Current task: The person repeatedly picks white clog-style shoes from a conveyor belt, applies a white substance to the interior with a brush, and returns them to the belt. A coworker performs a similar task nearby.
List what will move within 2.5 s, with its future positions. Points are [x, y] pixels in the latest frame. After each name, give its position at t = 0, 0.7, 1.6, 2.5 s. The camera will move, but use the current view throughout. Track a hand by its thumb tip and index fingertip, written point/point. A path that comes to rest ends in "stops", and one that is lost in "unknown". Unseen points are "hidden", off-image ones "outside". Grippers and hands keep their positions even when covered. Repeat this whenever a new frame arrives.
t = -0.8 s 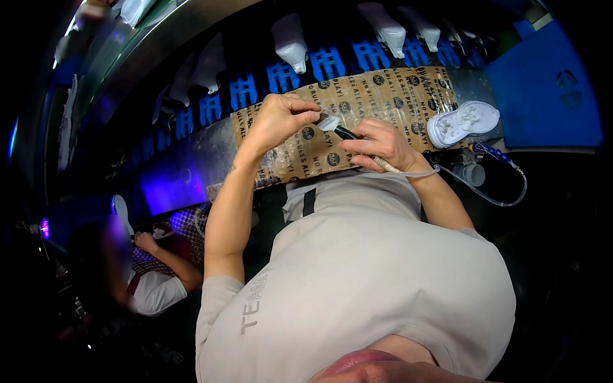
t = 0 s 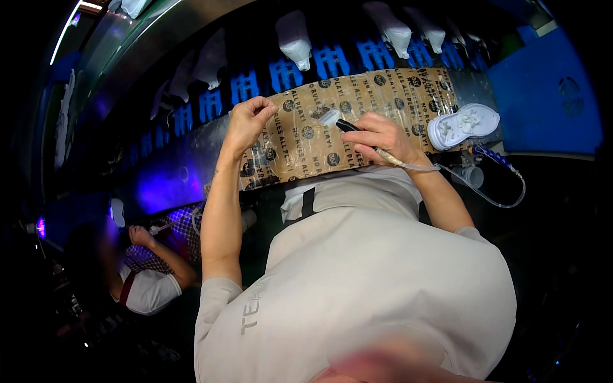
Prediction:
black-handled glue brush with feed tube: [354, 131] [345, 133] [340, 128] [414, 132]
left hand: [277, 107]/[277, 109] [293, 118]/[290, 119] [274, 126]/[276, 126] [204, 68]/[203, 64]
right hand: [356, 149]/[348, 137] [349, 150]/[341, 140] [337, 136]/[332, 126] [409, 143]/[405, 128]

